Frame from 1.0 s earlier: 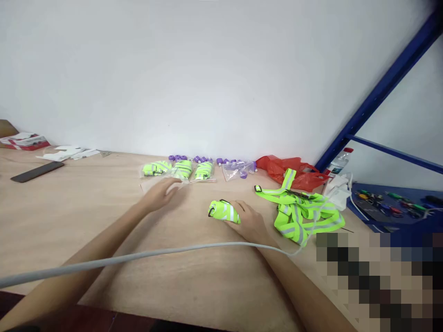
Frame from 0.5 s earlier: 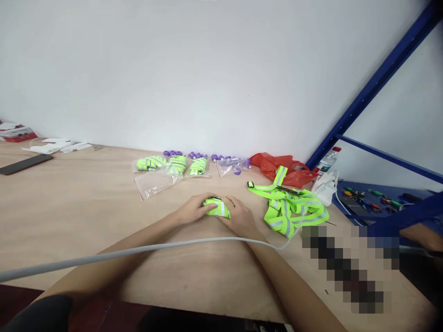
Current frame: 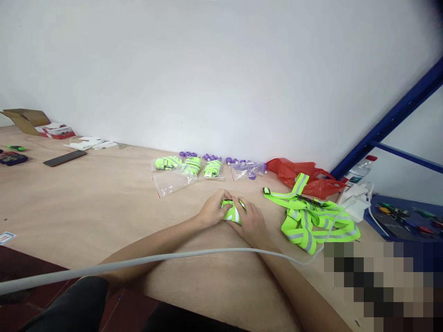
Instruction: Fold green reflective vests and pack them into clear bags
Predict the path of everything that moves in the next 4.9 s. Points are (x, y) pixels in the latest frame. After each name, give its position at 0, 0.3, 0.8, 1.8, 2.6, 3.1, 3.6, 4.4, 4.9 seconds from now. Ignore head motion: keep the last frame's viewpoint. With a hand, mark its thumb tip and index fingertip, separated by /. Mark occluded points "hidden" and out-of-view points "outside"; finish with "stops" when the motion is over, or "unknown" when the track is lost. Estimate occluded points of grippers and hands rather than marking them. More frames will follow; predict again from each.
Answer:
folded green reflective vest: (233, 212) (232, 212) (232, 210) (231, 211) (230, 216) (227, 223) (230, 220) (222, 248) (222, 256)
clear zip bag: (174, 182) (174, 182) (174, 182) (176, 181) (210, 188) (235, 188) (242, 197) (225, 213) (227, 216)
left hand: (230, 204)/(231, 201) (230, 201)/(230, 203) (229, 197)/(228, 193) (161, 186)/(164, 185) (209, 197)/(206, 200) (232, 202)/(237, 204) (235, 196)/(240, 196) (216, 243)/(240, 205) (210, 230)/(249, 218)
right hand: (228, 218)/(232, 198) (227, 215)/(233, 199) (227, 216)/(235, 200) (229, 220)/(234, 202) (230, 225)/(233, 205) (226, 233)/(230, 208) (231, 229)/(232, 207) (221, 263)/(223, 226) (221, 274)/(225, 230)

